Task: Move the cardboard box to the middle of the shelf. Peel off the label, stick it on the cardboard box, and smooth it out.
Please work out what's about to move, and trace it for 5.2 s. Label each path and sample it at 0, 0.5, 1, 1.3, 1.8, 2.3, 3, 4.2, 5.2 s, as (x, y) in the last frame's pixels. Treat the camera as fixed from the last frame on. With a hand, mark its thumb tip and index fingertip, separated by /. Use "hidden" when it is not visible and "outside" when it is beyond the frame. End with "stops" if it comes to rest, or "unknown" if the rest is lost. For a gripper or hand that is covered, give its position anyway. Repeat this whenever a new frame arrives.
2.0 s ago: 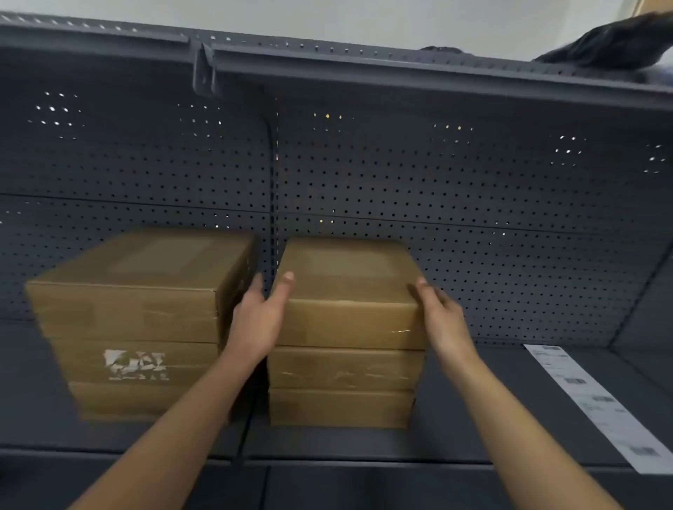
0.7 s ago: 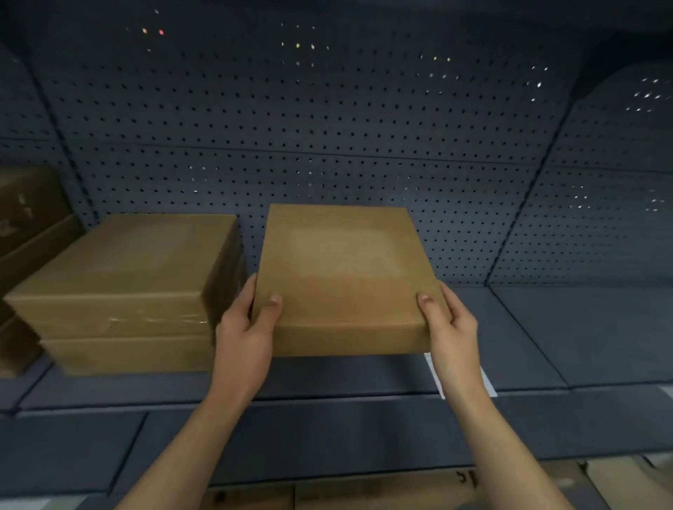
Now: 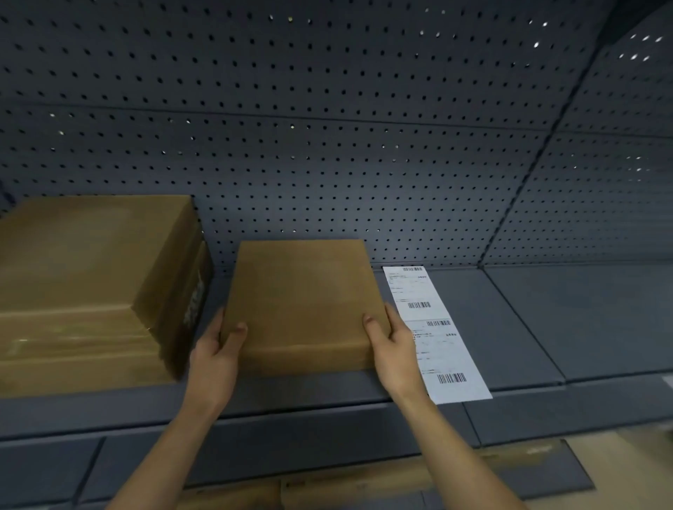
white shipping label: (447, 360) (447, 360) (439, 362) (444, 362) (446, 356) (440, 354) (449, 364) (456, 344) (493, 264)
white shipping label: (414, 292) (414, 292) (414, 292) (414, 292) (412, 287) (429, 289) (432, 284) (443, 291) hidden
label backing paper strip: (430, 321) (430, 321) (431, 321) (445, 320) (443, 314) (453, 306) (459, 315) (465, 312) (462, 317)
left hand: (242, 320)/(229, 300) (248, 324)/(228, 297) (367, 324)/(372, 325) (438, 341)/(436, 345) (431, 345)/(414, 338) (428, 320)/(432, 317) (448, 319)/(459, 315) (453, 313)/(461, 323) (434, 338)/(442, 345)
right hand: (367, 315)/(366, 304) (377, 309)/(372, 308) (449, 331)/(455, 342) (440, 335)/(448, 328) (458, 324)/(462, 313) (468, 324)/(477, 306) (459, 314)/(451, 304) (493, 295)/(492, 297) (539, 220)/(538, 218)

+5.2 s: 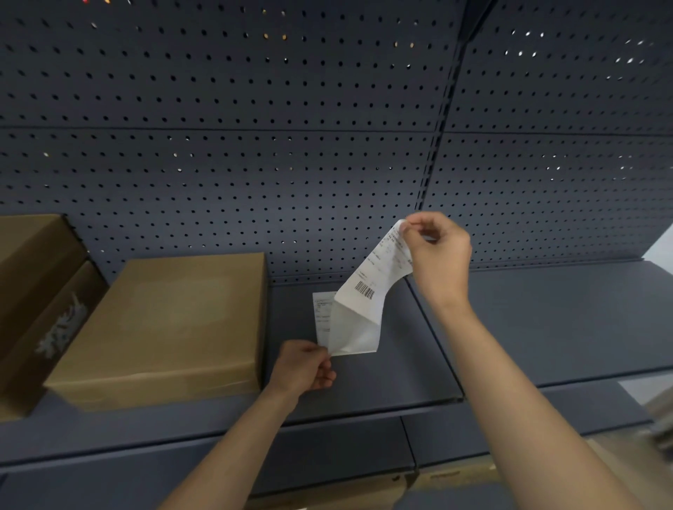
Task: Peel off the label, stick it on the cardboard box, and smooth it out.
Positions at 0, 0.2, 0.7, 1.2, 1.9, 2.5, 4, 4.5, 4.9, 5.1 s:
white shipping label: (376, 273) (388, 246) (365, 219) (335, 268) (189, 285) (65, 261) (114, 290) (113, 288) (119, 294) (124, 299)
label backing paper strip: (350, 331) (352, 324) (355, 363) (350, 361) stops
left hand: (326, 355)/(331, 362) (324, 357)/(327, 365) (326, 353)/(329, 368) (280, 306)/(291, 305) (209, 276)/(215, 284) (122, 272)/(131, 273) (142, 336)/(146, 303) (142, 331)/(149, 287) (143, 323)/(121, 277) (151, 314)/(133, 277)
right hand: (407, 226)/(404, 223) (424, 199)/(421, 197) (409, 186)/(406, 185) (368, 212)/(361, 209) (249, 224)/(239, 219) (186, 262)/(184, 269) (192, 323)/(197, 303) (193, 321)/(194, 301) (195, 316)/(218, 273) (196, 309)/(220, 273)

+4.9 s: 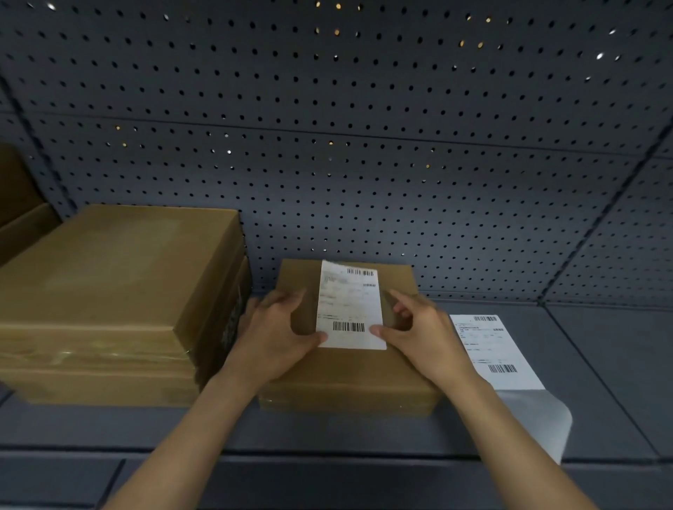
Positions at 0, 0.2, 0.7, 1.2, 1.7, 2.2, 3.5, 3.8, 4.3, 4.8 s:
left hand: (326, 329)/(297, 278) (331, 321)/(305, 280) (328, 275)/(303, 267) (316, 274)/(300, 260) (301, 301)/(288, 286) (284, 299)/(275, 291) (285, 301)/(281, 293) (283, 300)/(275, 289) (284, 304)/(285, 294) (283, 299)/(282, 290)
right hand: (373, 328)/(388, 285) (371, 320)/(386, 285) (366, 277)/(383, 270) (373, 271)/(383, 269) (347, 326)/(335, 294) (341, 298)/(339, 270) (305, 350)/(293, 311) (319, 290)/(318, 262) (306, 350)/(298, 310) (342, 285)/(345, 260)

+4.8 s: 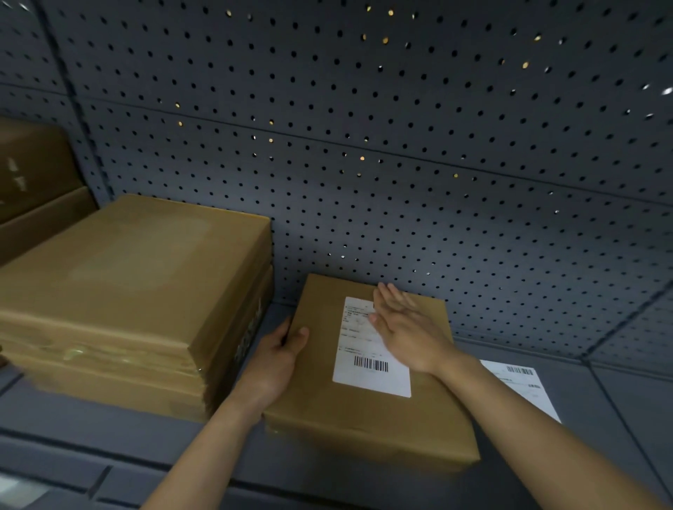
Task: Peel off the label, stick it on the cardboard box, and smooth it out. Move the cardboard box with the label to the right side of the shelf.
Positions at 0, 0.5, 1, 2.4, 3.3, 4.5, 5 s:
flat brown cardboard box: (371, 368) (372, 369) (370, 368) outside outside outside outside
white shipping label: (371, 347) (371, 347) (379, 349) outside outside outside outside
left hand: (305, 321)/(305, 310) (307, 328)/(306, 315) (302, 375)/(296, 335) outside outside outside outside
right hand: (370, 313)/(375, 285) (444, 360)/(449, 339) (446, 401)/(445, 369) outside outside outside outside

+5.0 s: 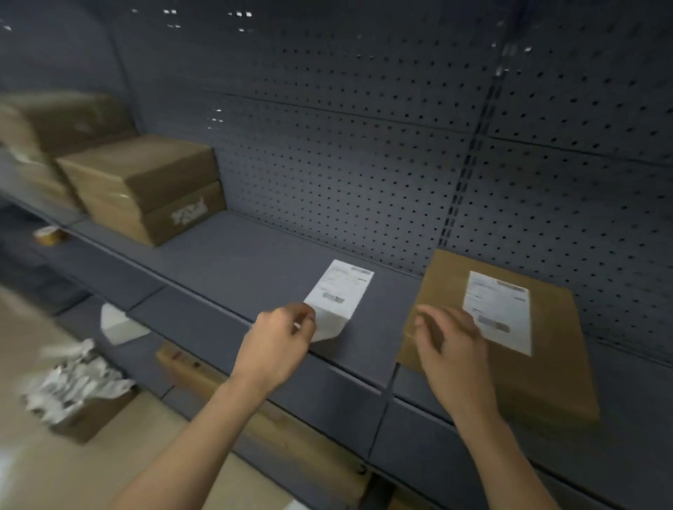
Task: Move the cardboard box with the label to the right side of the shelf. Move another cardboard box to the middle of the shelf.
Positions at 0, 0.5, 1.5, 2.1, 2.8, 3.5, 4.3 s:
flat brown cardboard box: (142, 170) (142, 170) (142, 170) (152, 177) (181, 189) (240, 239) (237, 233)
left hand: (309, 316)/(314, 320) (34, 311)/(49, 314) (57, 191)/(64, 190) (65, 160)/(78, 174) (92, 168)/(114, 175) (173, 227)/(182, 227) (183, 231)/(187, 228)
right hand: (420, 322)/(416, 308) (138, 287)/(141, 282) (124, 186)/(151, 193) (115, 169)/(134, 171) (152, 197)/(180, 199) (251, 260)/(258, 253) (251, 247)/(282, 248)

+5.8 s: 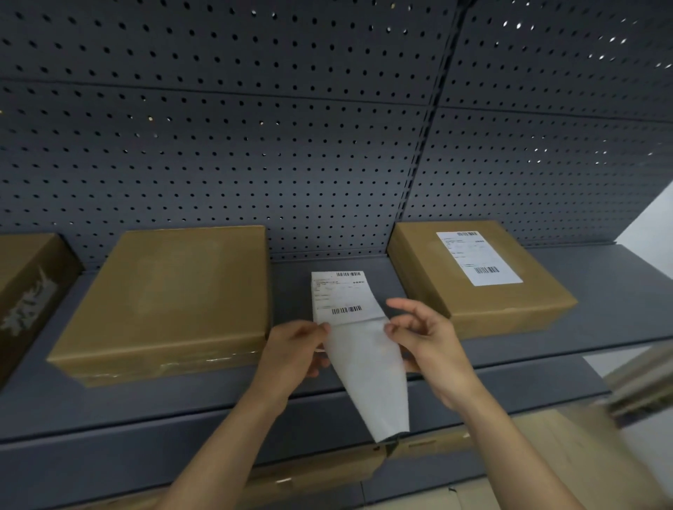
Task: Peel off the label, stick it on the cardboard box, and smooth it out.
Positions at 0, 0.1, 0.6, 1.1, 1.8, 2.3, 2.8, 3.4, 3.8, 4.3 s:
white shipping label: (345, 297) (346, 297) (346, 290) (347, 292) (366, 291) (385, 277) (400, 262) (437, 235) (411, 223) (320, 261)
label backing paper strip: (360, 347) (360, 349) (355, 366) (352, 365) (353, 355) (341, 331) (337, 331) (340, 334) (347, 347) (338, 359)
left hand: (324, 326)/(330, 339) (323, 331)/(330, 334) (340, 341)/(350, 338) (344, 341)/(354, 341) (325, 335)/(330, 344) (311, 332)/(317, 335) (302, 344)/(310, 347) (303, 354)/(310, 358) (312, 364)/(322, 375) (299, 378)/(300, 392)
right hand: (387, 327)/(386, 304) (386, 334)/(386, 309) (355, 338)/(347, 325) (358, 336)/(350, 337) (393, 278)/(385, 279) (418, 254)/(407, 258) (440, 238)/(428, 239) (479, 210)/(468, 207) (464, 195)/(453, 192) (351, 220)/(339, 223)

